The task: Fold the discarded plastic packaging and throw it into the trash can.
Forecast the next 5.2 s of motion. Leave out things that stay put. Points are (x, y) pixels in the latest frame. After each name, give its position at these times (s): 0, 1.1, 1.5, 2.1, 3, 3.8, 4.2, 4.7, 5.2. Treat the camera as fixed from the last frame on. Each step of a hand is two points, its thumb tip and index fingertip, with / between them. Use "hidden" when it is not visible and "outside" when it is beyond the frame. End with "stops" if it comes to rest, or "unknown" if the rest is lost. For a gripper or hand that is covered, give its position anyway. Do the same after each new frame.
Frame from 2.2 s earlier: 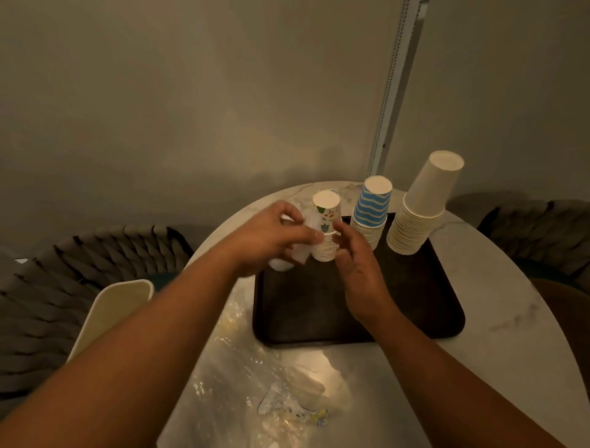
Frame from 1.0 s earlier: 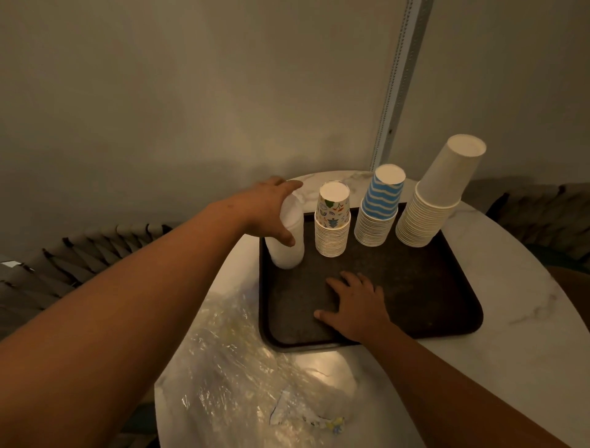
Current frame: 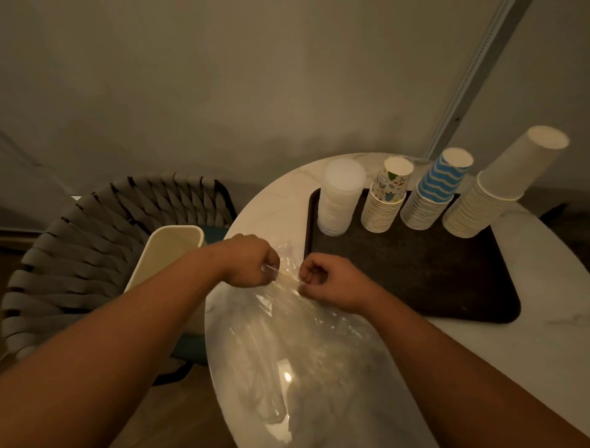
clear plastic wrapper with small printed label: (313, 323) (447, 390) (441, 389) (441, 369) (438, 364) (433, 372) (437, 365) (441, 366) (464, 369)
left hand: (274, 276)/(278, 275) (436, 411)/(440, 411) (445, 438)/(426, 433) (428, 376)/(416, 366) (419, 370)/(417, 360) (427, 391)/(429, 386) (426, 395)/(442, 363) (430, 385)/(431, 350) (462, 433)/(452, 408)
right hand: (298, 292)/(297, 280) outside/(493, 436) outside (469, 404)/(452, 358) (501, 386)/(503, 399) (477, 395)/(463, 379) (474, 359)/(470, 340) (488, 411)/(487, 358) (480, 447)/(464, 408)

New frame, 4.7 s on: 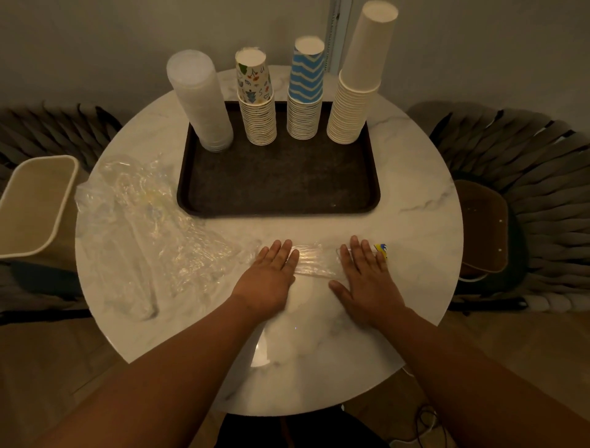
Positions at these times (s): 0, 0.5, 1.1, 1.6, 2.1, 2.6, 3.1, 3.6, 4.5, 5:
clear plastic wrapper with small printed label: (318, 260) (338, 262) (341, 262) (341, 259) (339, 261) (341, 250) (346, 249) (285, 198) (31, 184) (82, 206)
left hand: (292, 270)/(297, 243) (312, 301)/(312, 286) (336, 272)/(326, 281) (337, 267)/(326, 266) (333, 269)/(336, 267) (336, 241)/(335, 221) (340, 235)/(339, 237) (265, 178)/(280, 195) (15, 180)/(26, 189) unknown
right hand: (331, 280)/(344, 243) (325, 309)/(321, 285) (347, 278)/(344, 280) (353, 281)/(344, 266) (342, 275)/(342, 273) (353, 238)/(356, 252) (358, 237)/(359, 245) (290, 173)/(276, 185) (34, 141)/(54, 141) (74, 155)/(82, 158)

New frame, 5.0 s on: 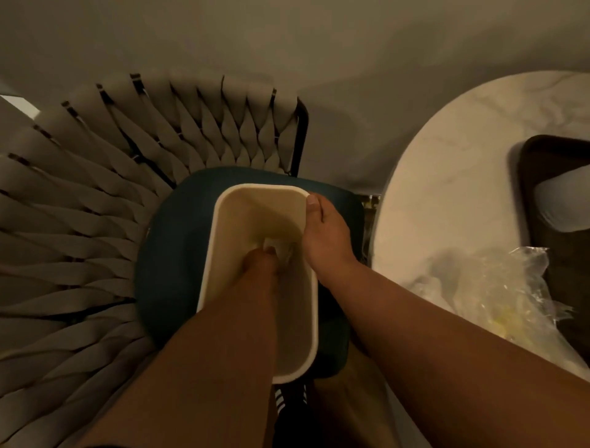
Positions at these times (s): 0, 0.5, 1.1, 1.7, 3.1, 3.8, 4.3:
clear plastic wrapper with small printed label: (272, 252) (274, 253) (287, 259) hidden hidden hidden hidden
frosted plastic sleeve: (429, 291) (429, 291) (429, 291) (429, 291) outside outside outside
right hand: (315, 194)/(305, 191) (315, 199)/(304, 195) (308, 200)/(317, 183) outside/(568, 307) outside outside outside

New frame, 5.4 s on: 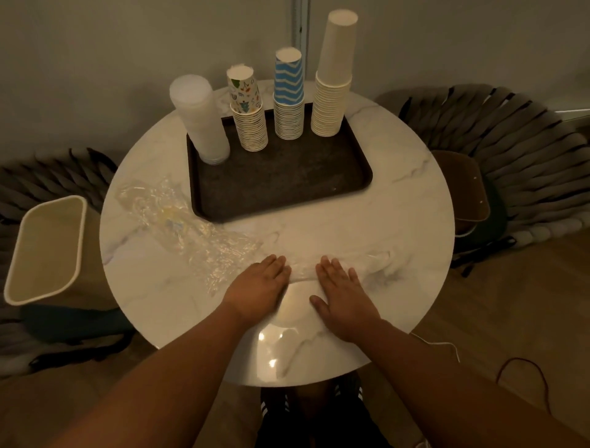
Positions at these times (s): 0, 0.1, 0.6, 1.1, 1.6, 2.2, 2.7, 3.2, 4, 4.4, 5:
frosted plastic sleeve: (318, 269) (313, 271) (364, 259) (362, 273) (354, 282) (365, 266) (367, 247) (243, 193) hidden hidden (87, 257)
left hand: (283, 285)/(284, 276) (282, 286)/(275, 290) (343, 248)/(337, 245) (342, 275)/(339, 279) (334, 294)/(352, 282) (366, 252)/(358, 239) (366, 236)/(359, 243) (228, 177)/(241, 183) unknown
right hand: (312, 293)/(319, 260) (308, 292)/(318, 261) (358, 278)/(361, 300) (382, 266)/(388, 264) (363, 287)/(365, 260) (378, 257)/(378, 273) (373, 242)/(368, 244) (238, 178)/(236, 169) (64, 211)/(71, 208) (86, 215)/(91, 214) (48, 201)/(62, 194)

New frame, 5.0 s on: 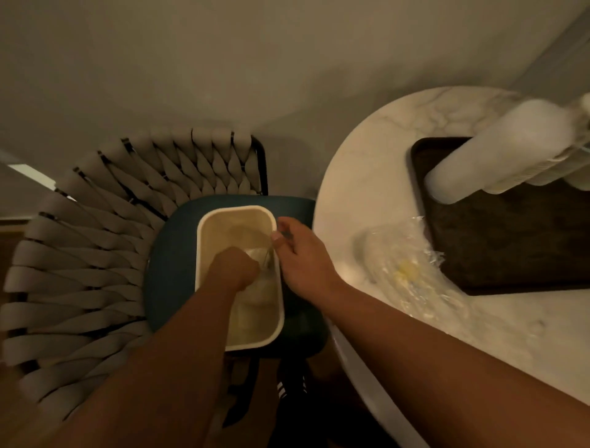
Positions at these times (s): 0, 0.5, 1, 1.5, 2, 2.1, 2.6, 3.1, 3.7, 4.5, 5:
clear crinkled plastic sleeve: (419, 282) (406, 281) outside outside outside (582, 363) (579, 348) outside (576, 345) outside outside
left hand: (254, 268)/(249, 275) (384, 245)/(374, 241) outside outside (582, 416)/(586, 394) (565, 407)/(567, 385) (567, 365)/(564, 349) (563, 354)/(563, 350) (577, 381)/(565, 354) outside outside
right hand: (275, 231)/(276, 215) (468, 248)/(456, 239) outside outside outside outside outside outside outside outside outside

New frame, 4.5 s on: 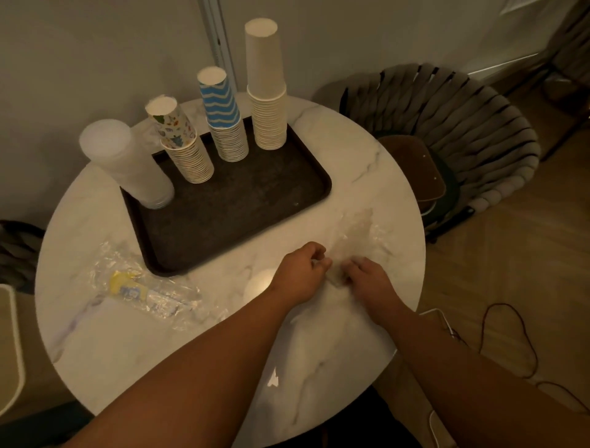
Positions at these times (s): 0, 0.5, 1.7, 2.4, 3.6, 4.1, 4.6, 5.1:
clear crinkled plastic sleeve: (348, 248) (353, 242) (345, 245) (289, 213) (14, 370) (30, 375) (45, 380) hidden
left hand: (328, 257)/(324, 251) (334, 242)/(332, 246) (338, 236)/(325, 237) (270, 182)/(279, 194) (3, 364)/(8, 367) unknown
right hand: (345, 263)/(341, 274) (345, 280)/(345, 251) (355, 240)/(357, 239) (288, 183)/(282, 192) outside/(2, 300) (19, 308)/(26, 307) (2, 308)/(26, 291) (107, 269)/(115, 264)

